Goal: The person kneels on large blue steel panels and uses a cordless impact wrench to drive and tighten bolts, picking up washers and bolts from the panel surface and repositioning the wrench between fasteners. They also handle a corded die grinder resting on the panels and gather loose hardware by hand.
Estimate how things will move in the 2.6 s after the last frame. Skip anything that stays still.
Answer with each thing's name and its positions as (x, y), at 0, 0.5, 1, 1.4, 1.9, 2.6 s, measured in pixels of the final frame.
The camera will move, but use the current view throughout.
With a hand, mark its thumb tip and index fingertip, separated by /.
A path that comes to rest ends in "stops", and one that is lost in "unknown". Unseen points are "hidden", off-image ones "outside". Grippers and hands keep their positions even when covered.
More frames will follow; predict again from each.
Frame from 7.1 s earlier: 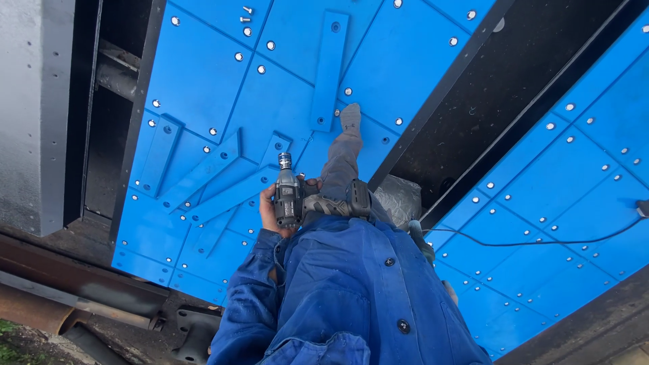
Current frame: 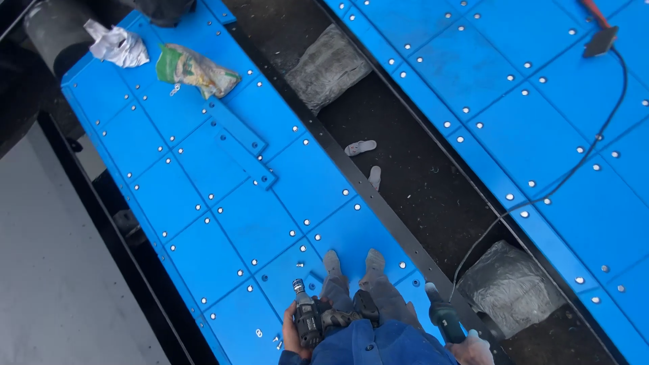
cordless impact wrench: (308, 321) (309, 336) (295, 288) (288, 261) (283, 251) (280, 245)
green corded die grinder: (445, 318) (375, 267) (328, 234) (301, 214) (274, 212) (277, 207)
left hand: (291, 304)/(315, 298) (291, 323)/(309, 316) (283, 276)/(300, 274) (279, 252)/(289, 251) (270, 245)/(281, 244) (267, 237)/(270, 247)

